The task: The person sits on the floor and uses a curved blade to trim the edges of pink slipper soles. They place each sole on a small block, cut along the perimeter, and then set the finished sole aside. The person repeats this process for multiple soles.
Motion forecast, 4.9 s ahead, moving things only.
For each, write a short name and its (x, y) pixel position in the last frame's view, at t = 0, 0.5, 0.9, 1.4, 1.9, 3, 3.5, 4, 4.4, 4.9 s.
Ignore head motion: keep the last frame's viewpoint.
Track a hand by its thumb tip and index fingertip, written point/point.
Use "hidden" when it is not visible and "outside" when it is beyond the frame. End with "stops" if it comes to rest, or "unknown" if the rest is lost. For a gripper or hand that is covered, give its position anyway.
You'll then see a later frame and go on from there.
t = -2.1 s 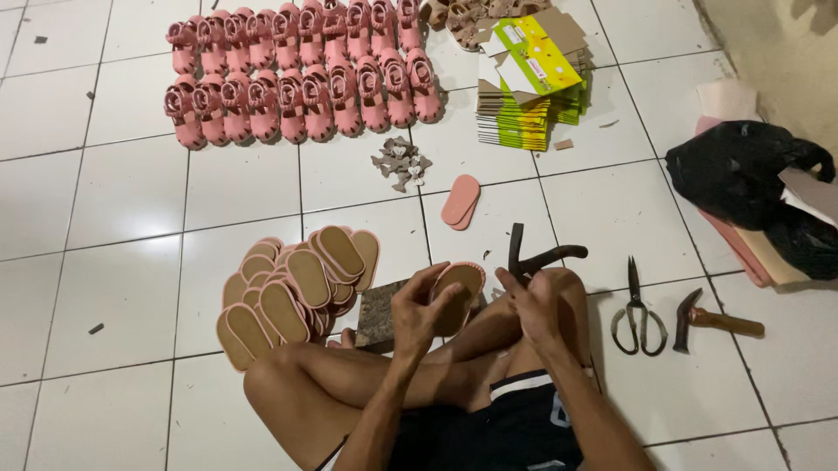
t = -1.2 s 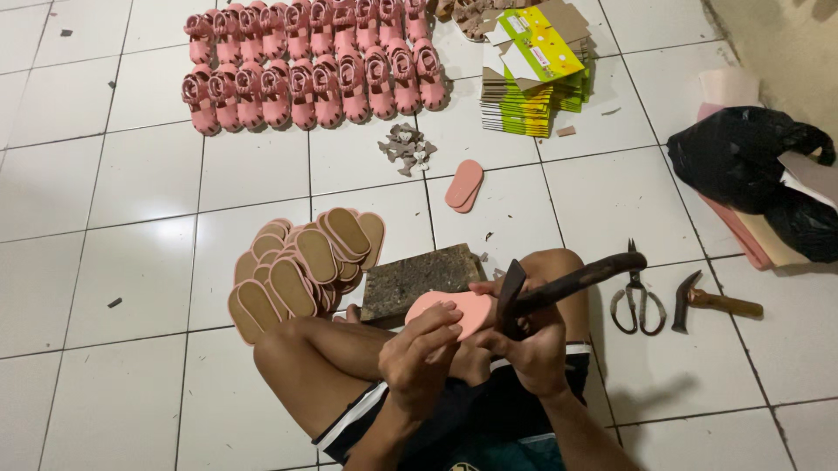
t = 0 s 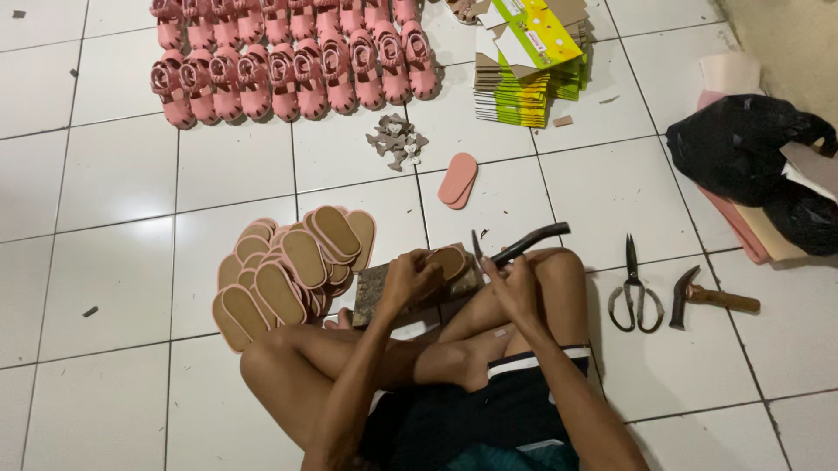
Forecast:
pink slipper sole with tan insole: (443, 266) (441, 263) (438, 270) (436, 271) (436, 270) (440, 274) (450, 269) (461, 268) (451, 273) (447, 277)
dark metal tool with curved handle: (517, 246) (469, 207) (460, 219) (458, 213) (462, 213) (456, 228) (468, 205) (497, 208) (475, 227) (467, 234)
right hand: (478, 261)/(501, 255) (460, 240)/(474, 190) (457, 255)/(473, 210) (455, 247)/(471, 200) (453, 249)/(474, 192) (452, 269)/(471, 216) (462, 242)/(481, 186) (483, 242)/(514, 188) (464, 268)/(486, 216) (461, 275)/(481, 222)

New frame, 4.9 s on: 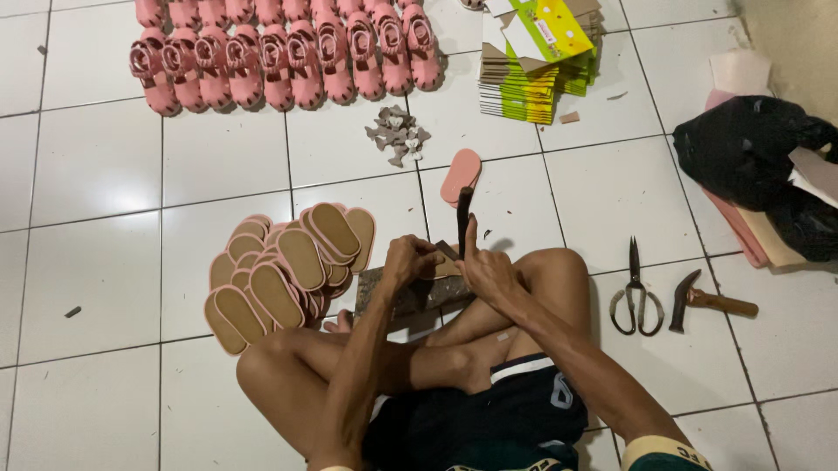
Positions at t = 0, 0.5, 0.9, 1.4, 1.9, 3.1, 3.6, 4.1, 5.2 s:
dark metal tool with curved handle: (462, 228) (455, 223) (470, 208) (476, 217) (477, 216) (466, 226) (466, 224) (462, 220) (458, 211)
right hand: (456, 266)/(476, 217) (451, 259)/(469, 213) (459, 246)/(485, 197) (461, 249)/(491, 203) (461, 251)/(491, 204) (452, 262)/(482, 216) (450, 262)/(481, 215) (451, 258)/(476, 207) (450, 251)/(468, 198)

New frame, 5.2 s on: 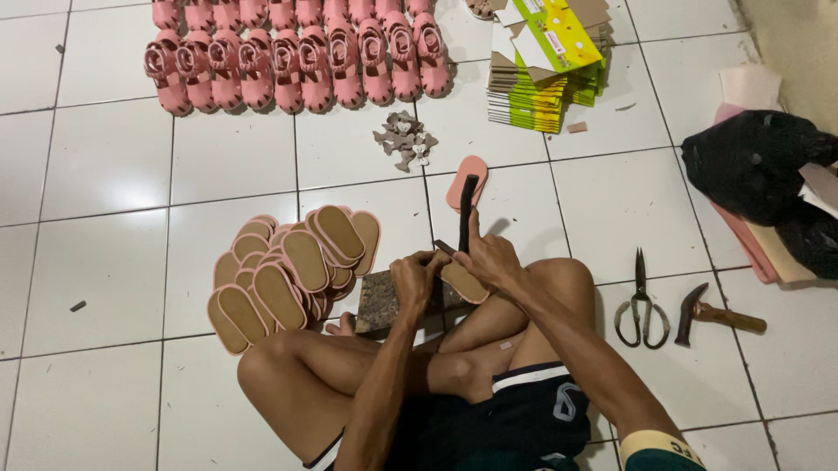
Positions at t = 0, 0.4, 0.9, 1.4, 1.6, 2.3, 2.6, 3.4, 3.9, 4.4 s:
dark metal tool with curved handle: (465, 220) (475, 219) (474, 222) (468, 223) (483, 223) (474, 226) (475, 220) (462, 223) (468, 217) (470, 218)
right hand: (457, 259)/(476, 207) (465, 255)/(489, 204) (468, 261)/(490, 208) (460, 263)/(483, 213) (468, 258)/(499, 211) (464, 264)/(487, 212) (465, 253)/(491, 204) (456, 262)/(475, 210) (461, 251)/(483, 201) (462, 256)/(483, 205)

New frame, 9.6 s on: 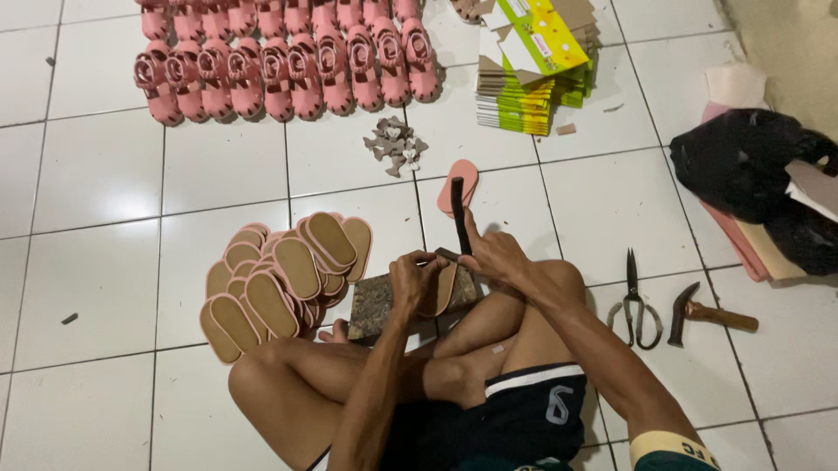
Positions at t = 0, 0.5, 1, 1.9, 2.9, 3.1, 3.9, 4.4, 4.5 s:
dark metal tool with curved handle: (461, 224) (459, 224) (464, 230) (466, 224) (463, 218) (458, 220) (456, 238) (444, 229) (442, 236)
right hand: (462, 261)/(467, 202) (458, 260)/(467, 202) (470, 266)/(474, 209) (461, 260)/(478, 208) (460, 253)/(475, 199) (457, 259)/(468, 202) (458, 274)/(468, 221) (442, 264)/(456, 209) (441, 275)/(454, 221)

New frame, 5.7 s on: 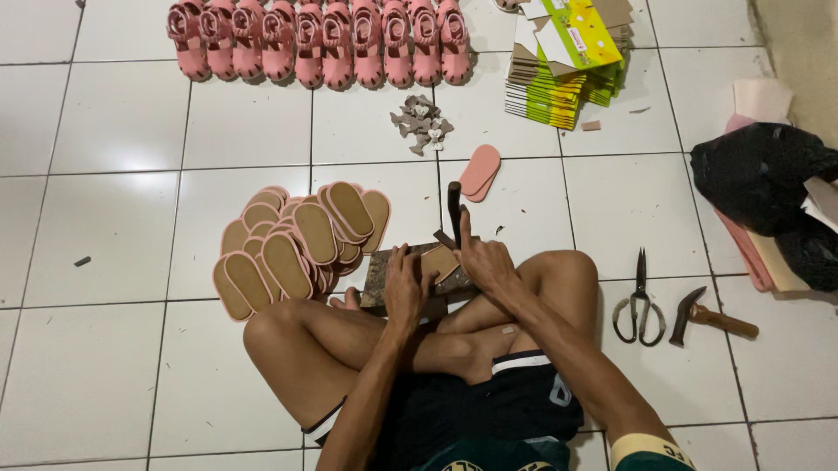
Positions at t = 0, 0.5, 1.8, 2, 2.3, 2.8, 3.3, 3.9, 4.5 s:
pink slipper sole with tan insole: (436, 264) (437, 264) (454, 272) (453, 269) (451, 270) (451, 273) (441, 274) (441, 271) (441, 265)
dark metal tool with curved handle: (456, 220) (456, 220) (504, 239) (496, 225) (472, 224) (465, 226) (493, 209) (472, 229) (474, 230)
left hand: (434, 273)/(415, 255) (435, 267)/(416, 251) (440, 266)/(429, 245) (441, 268)/(416, 252) (437, 265)/(416, 250) (432, 261)/(423, 247) (444, 271)/(424, 249) (433, 264)/(428, 252) (444, 281)/(431, 252)
right hand: (452, 254)/(469, 205) (449, 252)/(470, 205) (475, 267)/(497, 254) (477, 258)/(495, 241) (460, 255)/(473, 257) (460, 256)/(471, 262) (480, 238)/(486, 236) (477, 254)/(482, 256) (483, 251)/(484, 240)

